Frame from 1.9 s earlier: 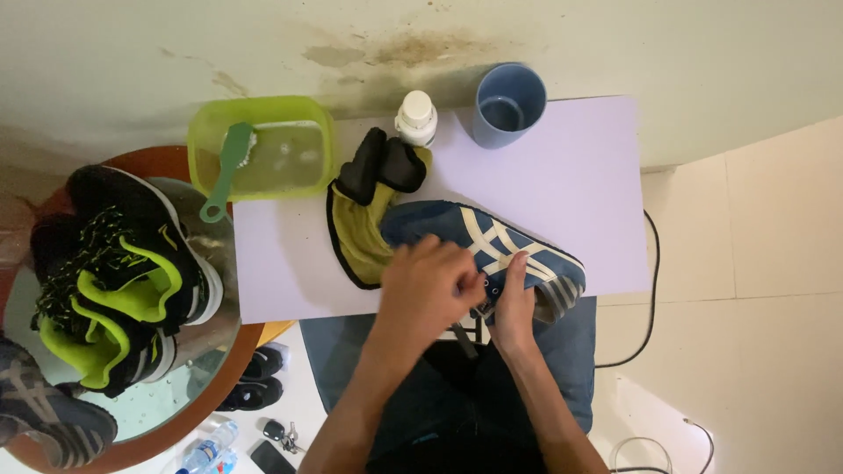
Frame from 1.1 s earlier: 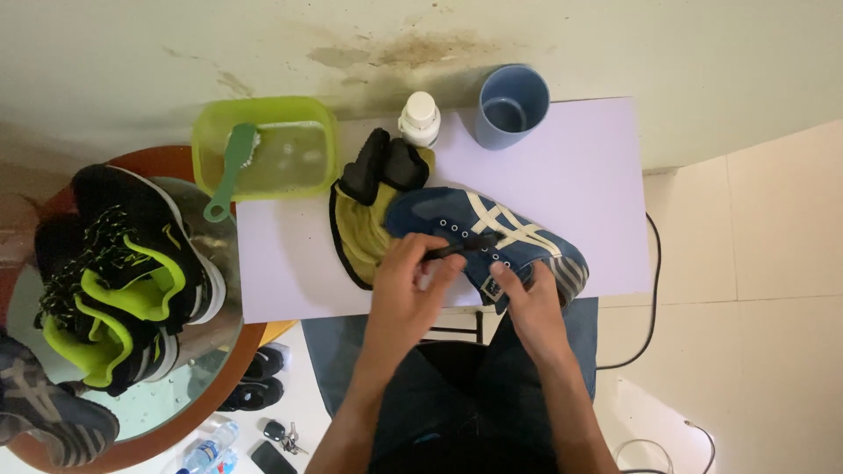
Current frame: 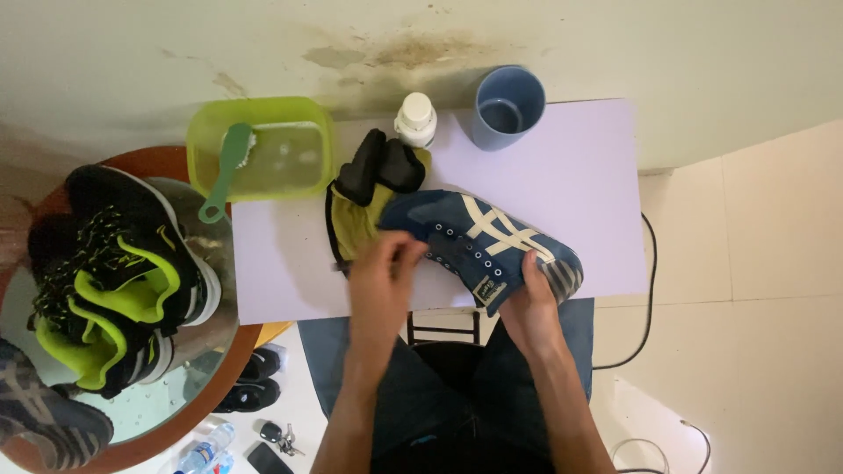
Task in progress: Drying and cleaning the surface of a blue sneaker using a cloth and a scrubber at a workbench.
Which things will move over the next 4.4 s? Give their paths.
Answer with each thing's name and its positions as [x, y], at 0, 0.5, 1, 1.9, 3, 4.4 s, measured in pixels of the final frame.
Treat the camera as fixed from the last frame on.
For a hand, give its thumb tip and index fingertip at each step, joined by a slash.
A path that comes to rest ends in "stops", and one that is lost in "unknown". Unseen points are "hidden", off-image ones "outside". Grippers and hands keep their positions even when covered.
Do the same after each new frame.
long black toothbrush: [402, 254] [381, 238] [393, 238] [436, 257] [364, 227] [444, 123]
left hand: [422, 248]/[418, 253] [393, 228]/[388, 236] [425, 239]/[414, 238] [466, 266]/[454, 261] [384, 220]/[380, 218] [475, 105]/[467, 104]
right hand: [537, 244]/[491, 233] [561, 239]/[509, 223] [551, 242]/[513, 228] [545, 240]/[503, 223] stops

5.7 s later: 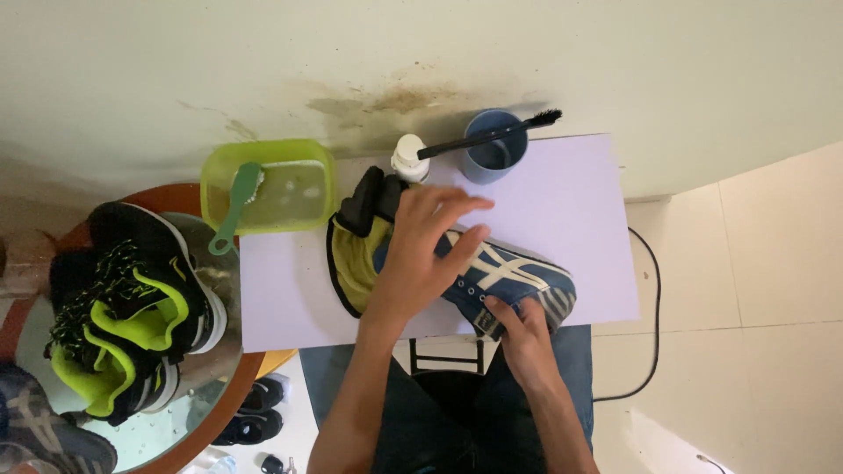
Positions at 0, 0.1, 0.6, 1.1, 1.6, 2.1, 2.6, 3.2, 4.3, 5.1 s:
blue sneaker with white stripes: [487, 276] [492, 277] [494, 317] [461, 299] [451, 271] [466, 273] [480, 269] [503, 274] stops
green scrub brush: [238, 203] [238, 203] [238, 203] [238, 203] [238, 203] [238, 203] [238, 203] [238, 203] [243, 193] [290, 183]
left hand: [490, 234]/[494, 207] [476, 247]/[479, 222] [453, 322]/[469, 212] [426, 332]/[422, 257] [422, 325]/[392, 247] [397, 305]/[382, 263] [433, 321]/[408, 263] [442, 316]/[424, 265] [247, 205]/[242, 200] [271, 200]/[292, 196]
right hand: [460, 269]/[507, 258] [490, 293]/[488, 268] [527, 365]/[540, 383] [469, 324]/[467, 300] [422, 286]/[432, 254] [411, 288]/[397, 268] [427, 301]/[407, 271] [444, 297]/[433, 279] [440, 297]/[431, 247] [441, 295]/[433, 249]

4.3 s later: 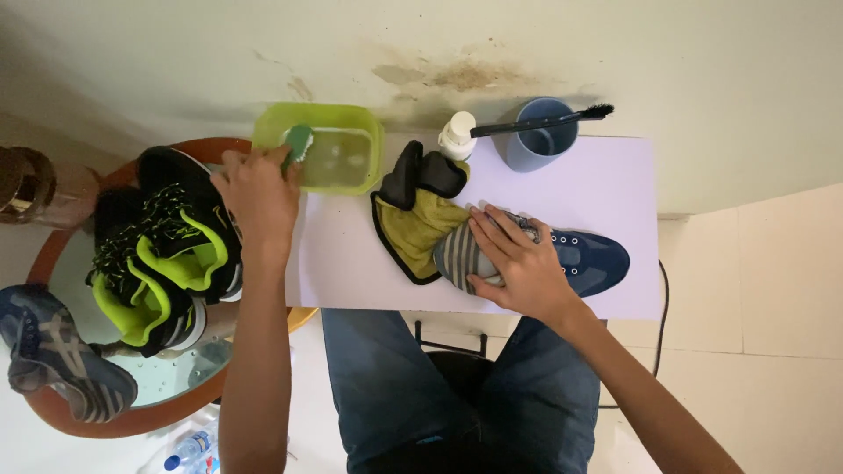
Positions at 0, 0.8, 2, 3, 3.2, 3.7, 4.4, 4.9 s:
green scrub brush: [290, 150] [333, 148] [360, 206] [465, 271] [466, 252] [467, 227] [450, 278] [449, 241]
left hand: [291, 163]/[287, 157] [312, 162]/[332, 161] [359, 236]/[353, 202] [466, 298]/[465, 290] [463, 272]/[464, 264] [470, 247]/[470, 241] [452, 304]/[448, 289] [449, 259]/[449, 256]
right hand: [468, 273]/[467, 223] [469, 271]/[467, 225] [470, 270]/[466, 224] [465, 296]/[479, 209] [465, 294]/[479, 213] [469, 289]/[482, 203] [463, 295]/[478, 208] [467, 289]/[478, 210]

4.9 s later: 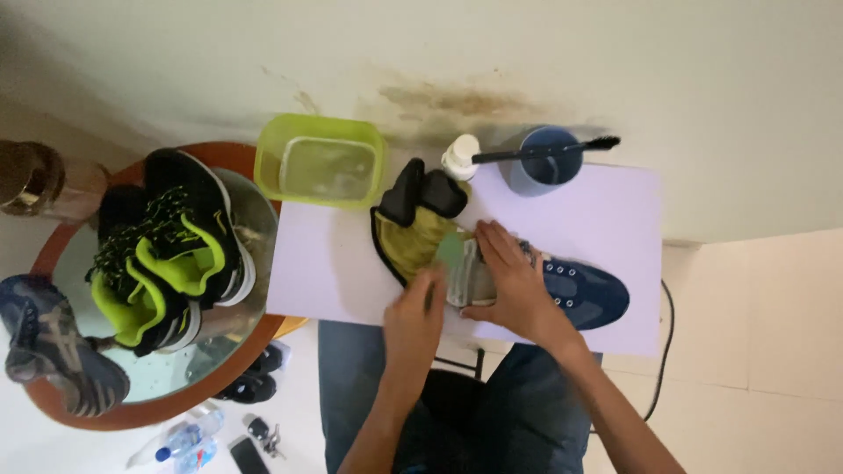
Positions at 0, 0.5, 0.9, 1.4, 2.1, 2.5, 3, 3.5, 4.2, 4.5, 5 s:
blue sneaker with white stripes: [532, 283] [530, 282] [540, 287] [557, 295] [544, 281] stops
green scrub brush: [444, 262] [453, 249] [442, 226] [383, 250] [471, 248] [465, 278] [466, 293] [465, 300] [477, 251] [473, 279] [474, 281]
olive and black cloth: [416, 221] [416, 221] [415, 216] [379, 252] stops
left hand: [443, 280]/[444, 277] [453, 267]/[450, 258] [435, 247]/[442, 221] [380, 266]/[385, 242] [468, 266]/[467, 253] [465, 297]/[462, 282] [463, 317]/[464, 298] [463, 322]/[464, 305] [476, 267]/[474, 252] [468, 294]/[468, 277] [469, 296]/[470, 279]
right hand: [461, 310]/[477, 231] [463, 314]/[478, 231] [474, 323]/[489, 242] [488, 324]/[509, 241] [484, 280]/[489, 216] [480, 295]/[490, 238] [476, 298]/[493, 236] [478, 301]/[504, 226] [473, 307]/[500, 238] stops

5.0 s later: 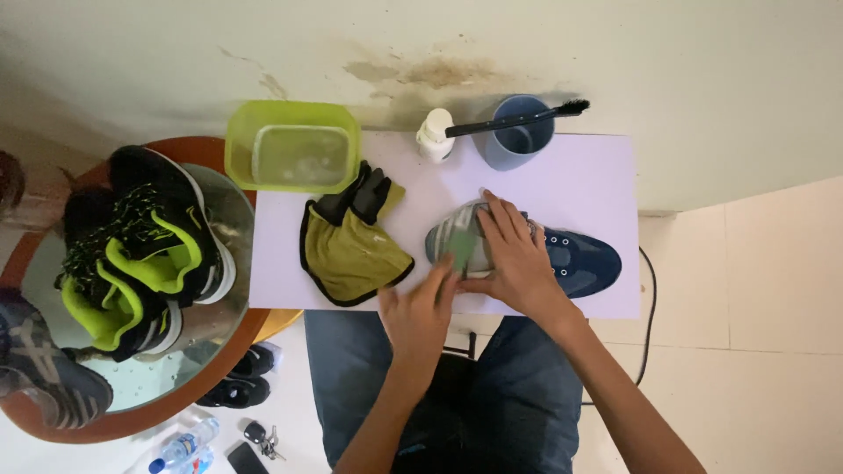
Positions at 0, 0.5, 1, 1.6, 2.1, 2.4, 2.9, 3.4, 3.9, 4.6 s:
green scrub brush: [456, 258] [454, 233] [443, 220] [443, 267] [448, 286] [456, 229] [461, 247] [457, 251] [448, 240] [444, 273]
left hand: [452, 273]/[452, 256] [450, 249]/[445, 237] [441, 236]/[437, 220] [444, 291]/[441, 273] [449, 309]/[446, 291] [456, 247]/[453, 230] [460, 268]/[459, 252] [457, 274]/[455, 257] [444, 262]/[446, 242] [441, 298]/[441, 277]

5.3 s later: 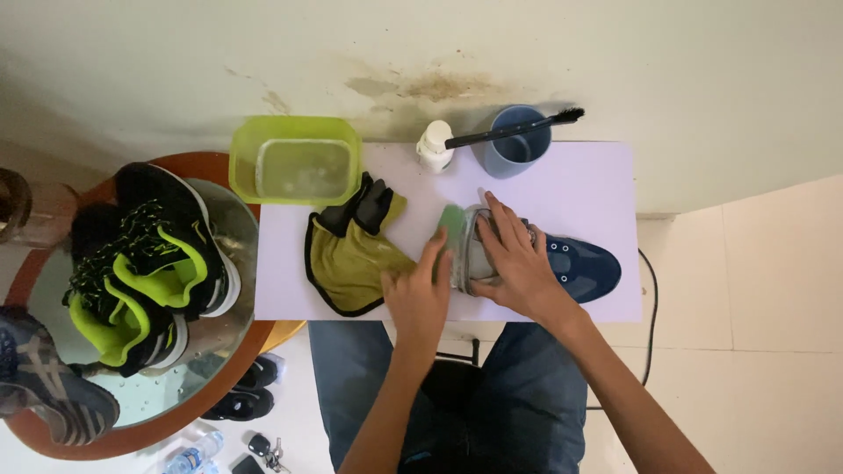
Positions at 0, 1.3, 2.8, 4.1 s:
green scrub brush: [448, 232] [465, 233] [467, 236] [461, 224]
left hand: [447, 254]/[445, 235] [464, 251]/[462, 233] [468, 263]/[464, 244] [462, 247]/[458, 227]

